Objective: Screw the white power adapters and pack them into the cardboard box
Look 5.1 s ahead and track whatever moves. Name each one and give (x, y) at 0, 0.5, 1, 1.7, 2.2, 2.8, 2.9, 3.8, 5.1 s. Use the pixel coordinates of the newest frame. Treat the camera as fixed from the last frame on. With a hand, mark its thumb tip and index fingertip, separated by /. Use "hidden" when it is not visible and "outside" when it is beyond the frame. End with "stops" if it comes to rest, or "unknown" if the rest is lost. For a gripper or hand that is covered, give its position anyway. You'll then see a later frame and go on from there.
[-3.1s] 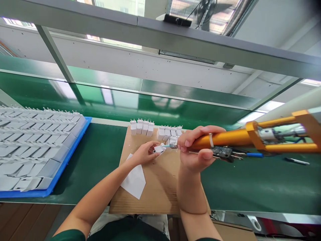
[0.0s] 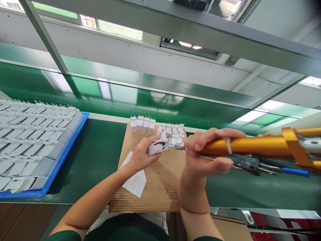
orange dispensing tool with blue tip: (253, 146) (263, 153) (267, 157) (266, 158) (265, 158) (264, 157) (264, 157) (264, 155) (230, 147)
white power adapter: (156, 147) (164, 152) (167, 153) (167, 152) (166, 152) (166, 152) (166, 152) (163, 148) (154, 142)
left hand: (159, 152)/(160, 139) (168, 158)/(165, 144) (173, 159)/(168, 143) (173, 159)/(168, 143) (173, 158)/(167, 143) (171, 158)/(166, 142) (171, 158)/(166, 143) (166, 155)/(164, 142) (153, 147)/(160, 135)
right hand: (228, 165)/(221, 136) (233, 177)/(223, 143) (238, 182)/(225, 145) (237, 180)/(225, 147) (236, 179)/(224, 146) (234, 178)/(224, 145) (233, 176)/(225, 144) (232, 180)/(225, 143) (231, 167)/(223, 136)

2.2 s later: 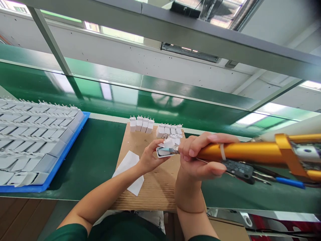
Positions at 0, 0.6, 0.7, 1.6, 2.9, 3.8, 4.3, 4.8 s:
orange dispensing tool with blue tip: (247, 152) (246, 152) (246, 152) (247, 150) (220, 144) (245, 144) (244, 143) (242, 142)
white power adapter: (164, 151) (163, 151) (163, 151) (162, 148) (147, 145) (149, 147) stops
left hand: (170, 157)/(165, 143) (169, 157)/(164, 142) (168, 157)/(164, 142) (164, 154)/(162, 141) (152, 147)/(158, 135) (153, 151)/(154, 145) (148, 147)/(153, 147) (152, 147)/(153, 145)
right hand: (221, 172)/(213, 143) (220, 171)/(213, 142) (219, 169)/(214, 141) (219, 174)/(215, 140) (219, 162)/(215, 134) (212, 159)/(211, 135) (212, 159)/(211, 134) (211, 156)/(211, 134)

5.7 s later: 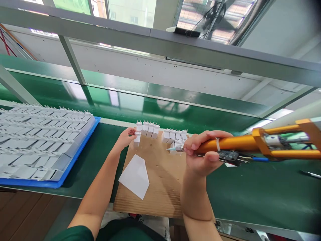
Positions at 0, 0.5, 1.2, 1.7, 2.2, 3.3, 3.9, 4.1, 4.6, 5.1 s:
orange dispensing tool with blue tip: (239, 143) (243, 145) (247, 152) (245, 150) (242, 149) (241, 148) (239, 147) stops
white power adapter: (166, 136) (166, 136) (163, 145) (157, 157) (157, 156) (159, 155) (158, 150) stops
left hand: (137, 136)/(137, 133) (157, 140)/(160, 131) (162, 154)/(166, 137) (159, 167)/(164, 151) (159, 160)/(162, 150) (159, 161)/(159, 151) (158, 155)/(159, 142) (157, 155)/(158, 141) (159, 158)/(158, 147) (160, 159)/(159, 147)
right hand: (213, 155)/(213, 136) (213, 160)/(213, 138) (219, 168)/(215, 144) (219, 166)/(215, 142) (218, 163)/(214, 141) (217, 162)/(214, 140) (214, 160)/(213, 140) (215, 161)/(213, 139) (212, 160)/(214, 138) (211, 158)/(212, 138)

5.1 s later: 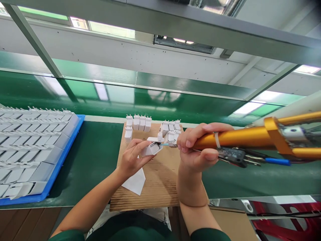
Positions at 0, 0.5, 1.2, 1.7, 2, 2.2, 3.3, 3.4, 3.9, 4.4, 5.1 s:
orange dispensing tool with blue tip: (241, 138) (242, 138) (245, 142) (251, 148) (250, 148) (250, 149) (251, 151) stops
white power adapter: (150, 148) (150, 148) (152, 147) (161, 152) (161, 151) (162, 152) (162, 152) (162, 152) (162, 152) (161, 152) (159, 151)
left hand: (154, 154)/(152, 143) (154, 153)/(152, 142) (154, 152)/(151, 144) (162, 157)/(156, 148) (164, 158)/(156, 148) (165, 159)/(157, 148) (165, 160)/(157, 149) (165, 160)/(157, 149) (164, 160)/(156, 149) (163, 160)/(156, 149) (160, 158)/(154, 147)
right hand: (209, 156)/(209, 130) (208, 155)/(209, 130) (216, 170)/(210, 132) (220, 182)/(214, 139) (222, 182)/(214, 139) (223, 182)/(212, 140) (228, 178)/(212, 142) (227, 177)/(211, 141) (227, 179)/(213, 142) (224, 178)/(213, 141) (230, 189)/(215, 142)

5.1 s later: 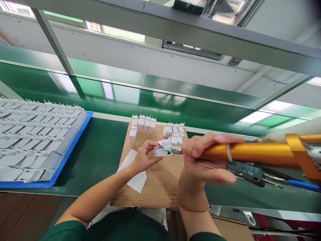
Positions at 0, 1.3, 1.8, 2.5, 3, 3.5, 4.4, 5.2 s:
orange dispensing tool with blue tip: (255, 153) (257, 149) (256, 149) (255, 147) (255, 146) stops
white power adapter: (162, 151) (159, 146) (158, 151) (157, 153) (158, 153) (159, 154) (155, 156) (143, 132)
left hand: (163, 158)/(158, 148) (158, 150)/(164, 140) (160, 153)/(164, 142) (158, 155)/(160, 152) (157, 150)/(161, 151) (158, 151)/(163, 152) (151, 161)/(155, 157) (141, 139)/(143, 133)
right hand: (232, 186)/(220, 143) (225, 182)/(217, 138) (221, 179)/(218, 138) (224, 176)/(219, 137) (225, 173)/(218, 136) (223, 168)/(217, 135) (225, 167)/(216, 135) (222, 168)/(216, 135)

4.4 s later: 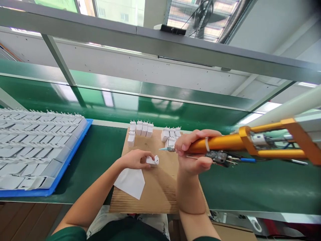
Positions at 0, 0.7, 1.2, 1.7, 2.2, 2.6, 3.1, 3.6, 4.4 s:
orange dispensing tool with blue tip: (229, 143) (229, 143) (234, 148) (233, 147) (231, 145) (228, 144) (226, 142) stops
white power adapter: (152, 160) (141, 137) stops
white power adapter: (171, 143) (171, 143) (170, 145) (164, 150) (156, 156) (155, 155) (149, 149) (151, 147) (155, 150)
left hand: (149, 166)/(153, 161) (140, 144)/(141, 138) (166, 153)/(165, 147) unknown
right hand: (208, 164)/(202, 137) (205, 164)/(201, 137) (212, 172)/(204, 140) (211, 172)/(204, 140) (211, 167)/(202, 138) (211, 167)/(202, 139) (208, 163)/(201, 136) (203, 159)/(200, 134) (200, 157)/(199, 136)

